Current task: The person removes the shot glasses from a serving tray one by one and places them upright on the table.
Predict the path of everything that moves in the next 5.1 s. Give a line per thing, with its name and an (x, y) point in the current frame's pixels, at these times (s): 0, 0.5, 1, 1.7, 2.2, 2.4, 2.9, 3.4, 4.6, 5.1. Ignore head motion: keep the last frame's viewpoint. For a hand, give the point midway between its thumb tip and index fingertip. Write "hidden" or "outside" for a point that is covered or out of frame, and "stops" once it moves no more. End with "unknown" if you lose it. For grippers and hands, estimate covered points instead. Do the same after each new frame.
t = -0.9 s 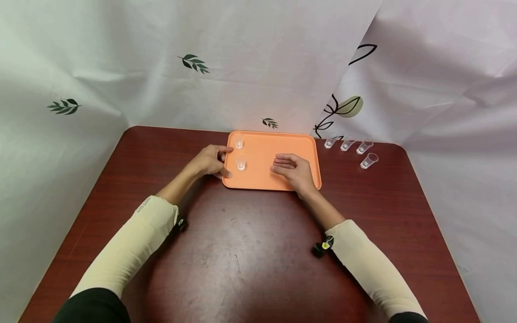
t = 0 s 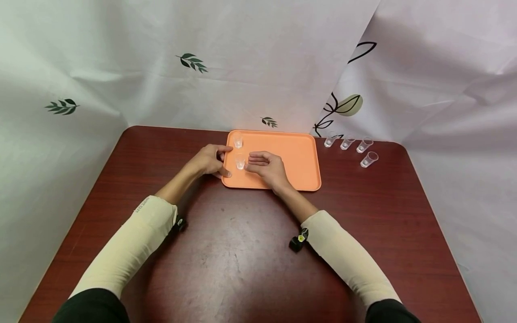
clear shot glass: (240, 162) (240, 163) (241, 162) (252, 162) (266, 164) (270, 163) (281, 163) (298, 162) (338, 159) (349, 158)
right hand: (242, 161) (235, 159) (235, 160) (246, 161) (260, 161) (264, 161) (278, 160) (296, 157) (338, 155) (350, 154)

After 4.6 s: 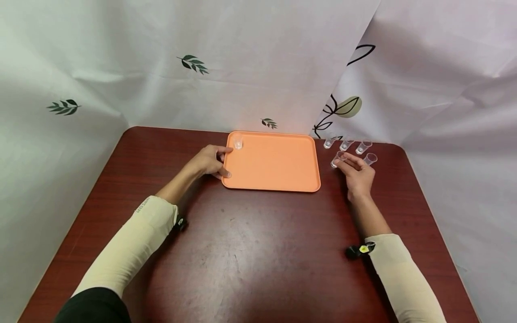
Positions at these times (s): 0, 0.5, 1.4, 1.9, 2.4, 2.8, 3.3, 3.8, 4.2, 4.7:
clear shot glass: (338, 160) (349, 160) stops
right hand: (338, 156) (349, 156) (350, 154) (353, 160) (348, 164) (332, 161) (313, 156) (295, 155) (285, 152) (271, 151)

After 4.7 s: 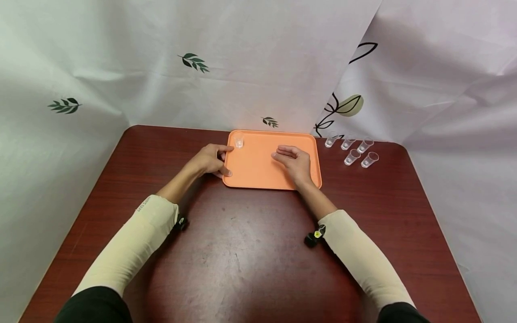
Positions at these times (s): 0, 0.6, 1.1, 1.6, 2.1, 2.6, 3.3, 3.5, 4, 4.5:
clear shot glass: (240, 142) (240, 142) (240, 142) (240, 142) (239, 141) (243, 143) (253, 148) (258, 150) (274, 154) (295, 158)
right hand: (272, 150) (257, 148) (245, 143) (235, 138) (234, 137) (237, 139) (248, 144) (253, 146) (271, 149) (294, 154)

